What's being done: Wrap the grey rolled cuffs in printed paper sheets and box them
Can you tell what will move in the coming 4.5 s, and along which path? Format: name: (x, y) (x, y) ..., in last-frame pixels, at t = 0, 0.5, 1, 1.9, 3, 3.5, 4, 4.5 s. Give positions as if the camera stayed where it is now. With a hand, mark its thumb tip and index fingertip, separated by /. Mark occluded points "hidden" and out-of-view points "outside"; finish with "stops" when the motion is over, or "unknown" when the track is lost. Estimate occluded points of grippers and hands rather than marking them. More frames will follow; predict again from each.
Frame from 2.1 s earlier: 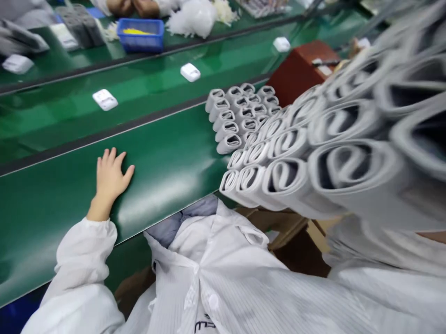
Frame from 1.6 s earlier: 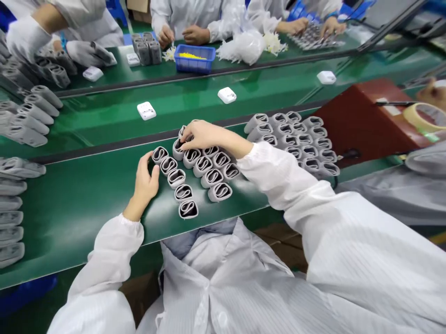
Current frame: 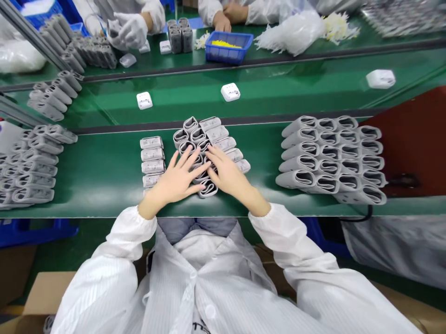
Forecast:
batch of grey rolled cuffs: (195, 158) (190, 160) (187, 161) (180, 162) (186, 159) (182, 158) (181, 161) (186, 162)
left hand: (202, 186)/(207, 163) (173, 190)/(174, 176) (174, 176)/(177, 162) (145, 175)/(146, 158) (157, 167)/(161, 155) (146, 165)/(149, 158) (156, 164)/(150, 151) (185, 174)/(181, 155)
right hand: (208, 166)/(201, 152) (198, 172)/(192, 158) (202, 175)/(187, 161) (219, 150)/(221, 130) (223, 145)/(221, 133) (222, 145)/(221, 133) (222, 145)/(221, 133) (219, 148)/(217, 135)

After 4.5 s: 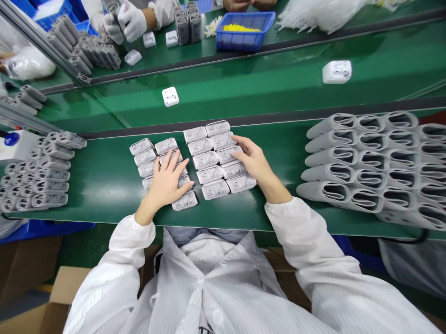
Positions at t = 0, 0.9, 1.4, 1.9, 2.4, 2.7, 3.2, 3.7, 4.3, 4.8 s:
batch of grey rolled cuffs: (194, 167) (190, 180) (202, 175) (200, 175) (195, 170) (196, 169) (202, 184) (208, 171) stops
left hand: (193, 181)/(188, 160) (200, 177)/(195, 149) (221, 183)/(233, 147) (217, 173)/(219, 143) (179, 162)/(175, 133) (181, 162)/(181, 142) (210, 221)/(212, 213) (159, 141)/(162, 128) (168, 126)/(169, 125) (172, 137)/(174, 130)
right hand: (229, 153)/(228, 137) (217, 223)/(217, 198) (202, 254)/(200, 217) (215, 233)/(212, 206) (229, 183)/(237, 161) (214, 188)/(221, 168) (199, 157)/(199, 137) (250, 117)/(244, 114) (234, 120)/(233, 114) (233, 139)/(232, 133)

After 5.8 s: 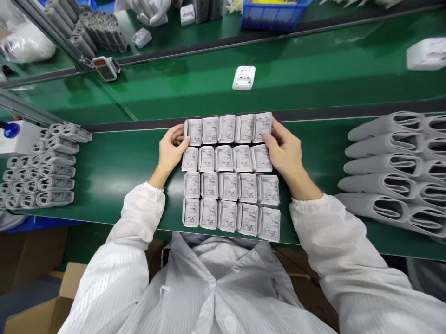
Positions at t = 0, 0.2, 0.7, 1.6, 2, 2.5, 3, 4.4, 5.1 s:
right hand: (260, 134)/(265, 116) (260, 134)/(265, 116) (261, 134)/(266, 119) (259, 135)/(266, 119) (262, 137)/(266, 119) (261, 137)/(266, 119) (262, 136)/(265, 120) (263, 132)/(267, 130) (261, 138)/(266, 124)

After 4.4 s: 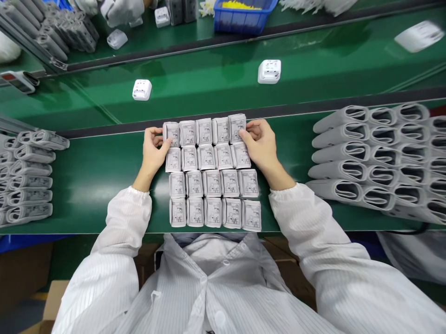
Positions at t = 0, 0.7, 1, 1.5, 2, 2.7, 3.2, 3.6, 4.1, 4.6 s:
right hand: (239, 131)/(244, 128) (237, 137)/(242, 123) (237, 137)/(243, 121) (237, 137)/(244, 121) (238, 137)/(242, 122) (238, 136)/(243, 123) (238, 135)/(244, 125) (237, 135)/(243, 125) (238, 134)/(242, 125) (237, 132)/(243, 138)

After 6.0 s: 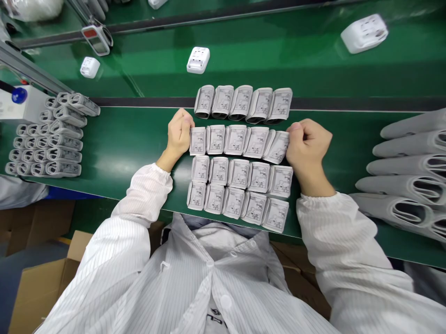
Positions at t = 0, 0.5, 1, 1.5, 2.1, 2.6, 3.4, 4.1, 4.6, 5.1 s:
left hand: (185, 118)/(190, 130) (185, 118)/(190, 129) (185, 118)/(190, 129) (184, 117)/(189, 129) (180, 116)/(186, 128) (211, 126)/(188, 132) (192, 112)/(185, 129) (189, 110)/(185, 127) (190, 110)/(183, 126) (234, 143)/(232, 117)
right hand: (293, 126)/(294, 141) (293, 125)/(294, 141) (292, 125)/(294, 141) (290, 122)/(294, 141) (295, 118)/(295, 140) (296, 126)/(297, 144) (298, 122)/(288, 140) (301, 121)/(281, 135) (300, 120)/(287, 136) (294, 120)/(280, 135)

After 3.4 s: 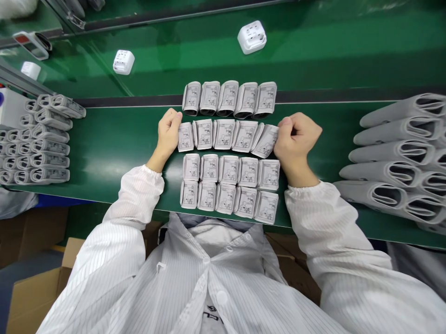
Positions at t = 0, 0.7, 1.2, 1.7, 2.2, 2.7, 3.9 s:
grey rolled cuff: (266, 140) (265, 140) (264, 140) (262, 140) (267, 137) hidden (281, 138)
left hand: (179, 111)/(174, 129) (176, 108)/(174, 126) (177, 109)/(172, 125) (223, 140)/(220, 114) (213, 129)/(217, 127) (209, 146)/(214, 122) unknown
right hand: (283, 116)/(275, 134) (285, 115)/(268, 129) (285, 114)/(274, 131) (279, 114)/(267, 130) (276, 115)/(265, 124) (219, 151)/(222, 127) (265, 135)/(278, 112)

